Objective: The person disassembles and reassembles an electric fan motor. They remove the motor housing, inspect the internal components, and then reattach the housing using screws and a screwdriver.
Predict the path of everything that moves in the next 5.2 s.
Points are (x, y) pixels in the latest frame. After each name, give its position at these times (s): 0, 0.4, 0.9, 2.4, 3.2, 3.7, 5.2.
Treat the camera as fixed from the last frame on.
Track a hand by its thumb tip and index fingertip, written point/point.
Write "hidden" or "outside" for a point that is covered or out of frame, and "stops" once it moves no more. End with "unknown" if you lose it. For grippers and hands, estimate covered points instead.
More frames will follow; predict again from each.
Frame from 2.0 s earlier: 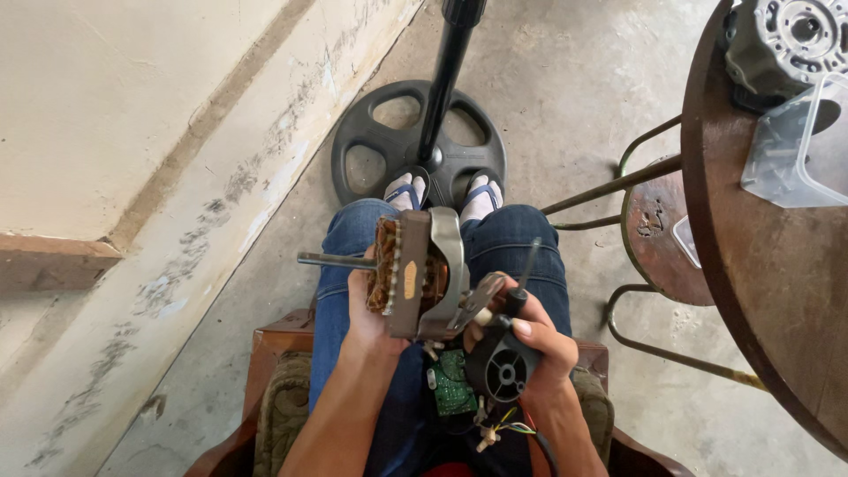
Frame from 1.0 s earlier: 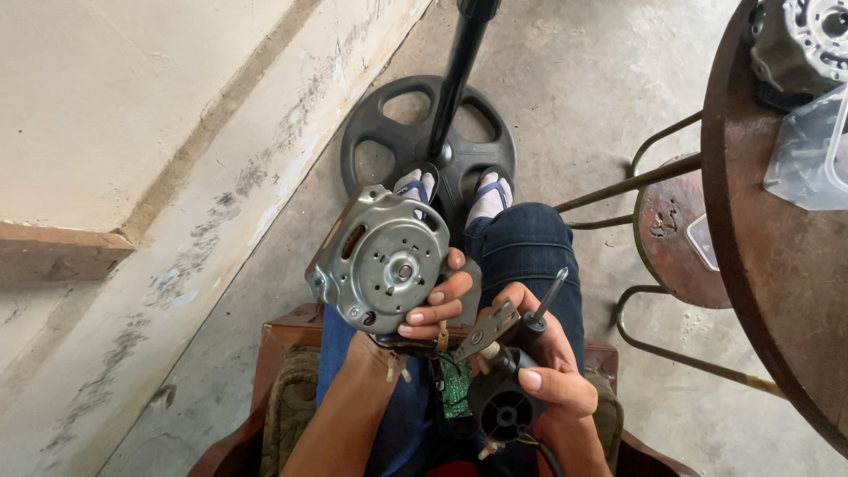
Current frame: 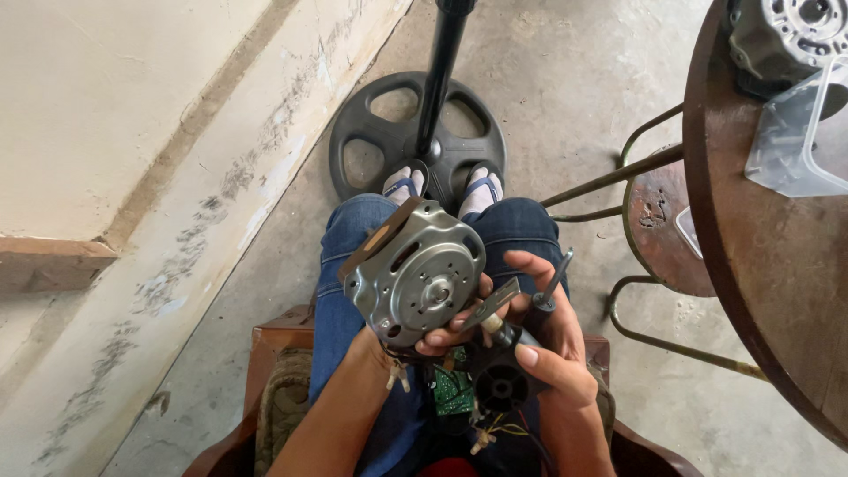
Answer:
metal fan motor with wires: (416, 276) (446, 272) (466, 270) stops
black plastic pivot joint with metal bracket: (501, 370) (529, 357) (539, 342) (534, 337) (551, 343) (557, 343) (517, 347)
black-handled screwdriver: (546, 295) (551, 283) (555, 277) (556, 276) (578, 277) (584, 279) (551, 298)
left hand: (423, 260)/(483, 287) (424, 247)/(485, 292) (430, 255)/(473, 271) (459, 284)/(462, 236) (401, 253)/(445, 249) (421, 262)/(449, 245) (464, 293)/(455, 241)
right hand: (529, 352)/(515, 256) (554, 324)/(504, 253) (556, 314)/(512, 255) (555, 311)/(517, 251) (582, 321)/(519, 248) (595, 320)/(521, 245) (514, 341)/(502, 305)

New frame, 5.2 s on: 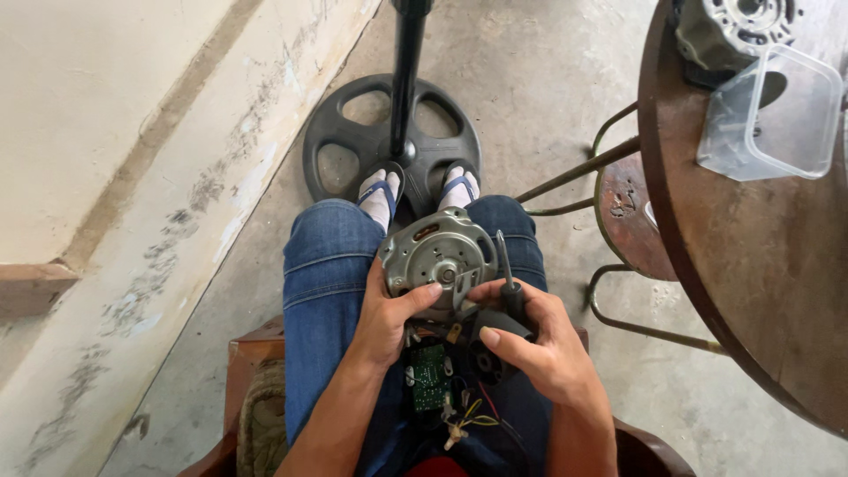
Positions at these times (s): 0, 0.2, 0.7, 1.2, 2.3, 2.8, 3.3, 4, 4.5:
metal fan motor with wires: (439, 262) (441, 265) (477, 280) (478, 277) (471, 272) (484, 274) (494, 315) (483, 303) (598, 302)
black plastic pivot joint with metal bracket: (496, 339) (516, 326) (681, 303) (774, 283) (747, 258) stops
black-handled screwdriver: (511, 289) (551, 280) outside outside outside outside stops
left hand: (436, 290)/(425, 239) (435, 290)/(426, 241) (459, 300)/(462, 252) (453, 290)/(466, 259) (447, 284)/(453, 252) (458, 288)/(472, 256) (477, 339)/(470, 276) (467, 308)/(436, 261) (750, 199)/(752, 182)
right hand: (487, 335)/(476, 299) (506, 323)/(502, 282) (662, 300)/(724, 270) (712, 276)/(798, 249) (789, 320)/(834, 300) (786, 330)/outside (526, 305)/(540, 269) (667, 298)/(687, 280) outside

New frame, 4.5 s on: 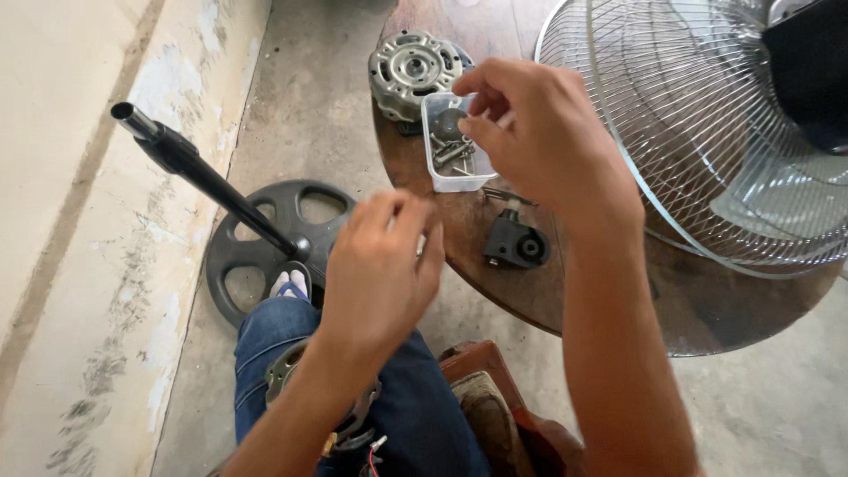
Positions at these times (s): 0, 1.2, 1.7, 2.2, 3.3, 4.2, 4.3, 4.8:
round metal cover disc: (450, 123) (452, 123) (475, 103) (518, 150) (524, 191) (534, 239) (532, 237) (526, 245)
left hand: (436, 228)/(429, 216) (450, 132)/(437, 122) (461, 121)/(453, 80) (601, 352)/(620, 298) (522, 290)/(509, 237) (513, 273)/(519, 216) (513, 273)/(517, 215) (513, 277)/(500, 217)
right hand: (466, 121)/(464, 89) (463, 135)/(470, 119) (491, 114)/(502, 107) (535, 156)/(545, 151) (543, 190)/(553, 189) (539, 222)/(549, 215) (537, 219)/(550, 214) (532, 224)/(524, 242)

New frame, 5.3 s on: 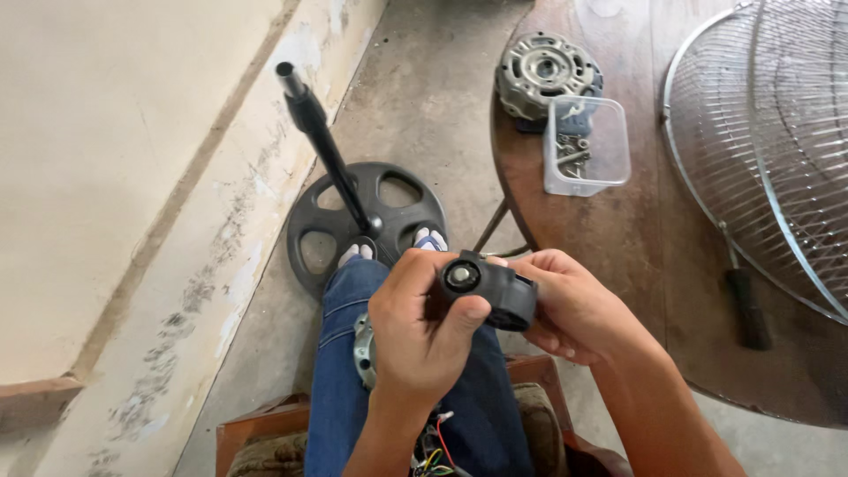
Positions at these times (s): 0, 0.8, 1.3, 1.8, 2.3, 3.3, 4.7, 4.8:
black plastic pivot joint with metal bracket: (488, 289) (365, 305) (325, 335) (336, 328) (361, 334) (353, 349) (381, 331) (380, 331)
round metal cover disc: (560, 278) (427, 308) (377, 340) (355, 336) (373, 342) (368, 364) (380, 343) (380, 343)
left hand: (488, 300)/(467, 272) (321, 299)/(359, 281) (282, 347)/(354, 290) (293, 329)/(374, 287) (322, 326)/(401, 295) (339, 400)/(391, 308) (363, 363)/(390, 306) (363, 364)/(390, 305)
right hand: (500, 253)/(511, 304) (436, 312)/(437, 292) (395, 340)/(395, 313) (365, 360)/(373, 308) (358, 370)/(394, 318) (362, 388)/(390, 354) (375, 358)/(399, 323) (375, 358)/(399, 323)

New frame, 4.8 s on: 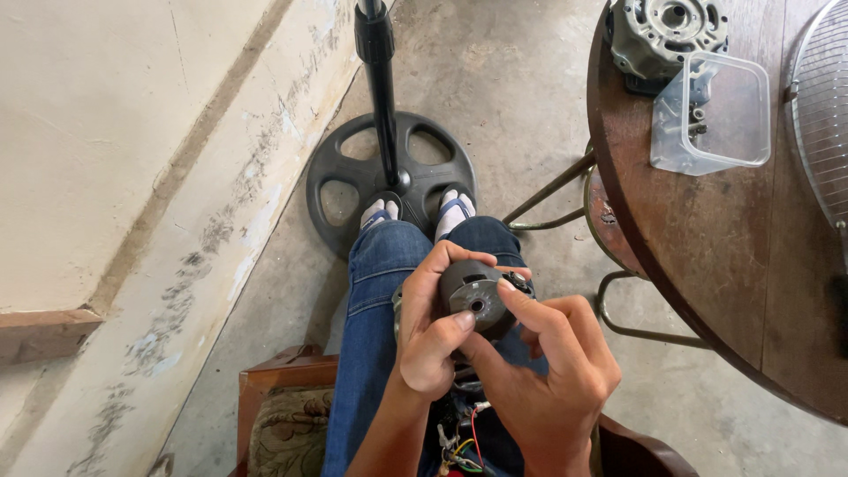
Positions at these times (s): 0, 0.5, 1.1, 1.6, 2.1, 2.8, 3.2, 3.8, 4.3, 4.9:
black plastic pivot joint with metal bracket: (478, 291) (478, 292) (492, 282) (486, 281) (483, 282) (495, 297) (493, 294) (526, 295) (564, 299) (651, 268)
round metal cover disc: (477, 305) (477, 305) (492, 290) (484, 291) (487, 295) (491, 320) (488, 318) (521, 309) (556, 305) (640, 271)
clear plastic container of screws: (710, 114) (710, 114) (710, 114) (710, 114) (710, 114) (710, 114) (710, 114) (710, 114) (710, 114) (738, 113)
left hand: (461, 325)/(488, 265) (461, 325)/(490, 267) (481, 303)/(496, 262) (477, 304)/(492, 255) (482, 305)/(487, 256) (494, 325)/(487, 266) (489, 324)/(481, 263) (522, 307)/(520, 264) (560, 305)/(560, 267) (651, 269)/(646, 238)
right hand: (465, 320)/(506, 286) (464, 320)/(508, 286) (478, 307)/(524, 275) (480, 316)/(515, 262) (482, 315)/(514, 269) (488, 323)/(525, 300) (492, 330)/(522, 296) (674, 215)/(684, 186) (836, 109)/(841, 87) (735, 180)/(737, 158)

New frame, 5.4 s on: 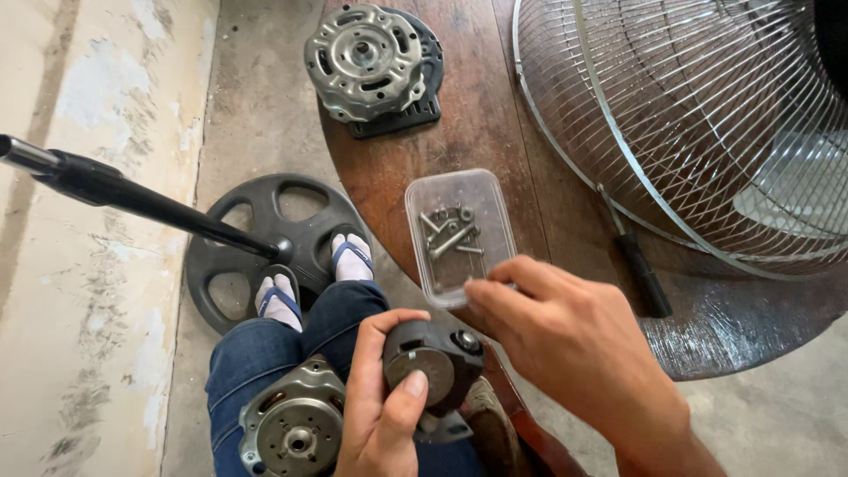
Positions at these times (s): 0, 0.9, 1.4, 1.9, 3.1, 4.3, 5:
black plastic pivot joint with metal bracket: (432, 362) (440, 388) (443, 377) (436, 378) (288, 476) (304, 375) (330, 389)
round metal cover disc: (420, 376) (428, 407) (430, 389) (423, 388) hidden (307, 392) (334, 407)
clear plastic container of screws: (461, 236) (464, 281) stops
long metal bolt: (452, 240) (452, 240) hidden hidden (350, 371) (293, 445) (316, 458)
left hand: (418, 375)/(422, 317) (429, 409)/(427, 344) (427, 390)/(436, 336) (421, 385)/(432, 339) outside/(302, 394) (308, 415)/(276, 363) (332, 421)/(299, 369)
right hand: (487, 317)/(477, 293) (498, 242)/(497, 254) (468, 277)/(481, 292) (481, 286)/(472, 283) (357, 394)/(375, 343) (301, 442)/(304, 448) outside/(340, 416)

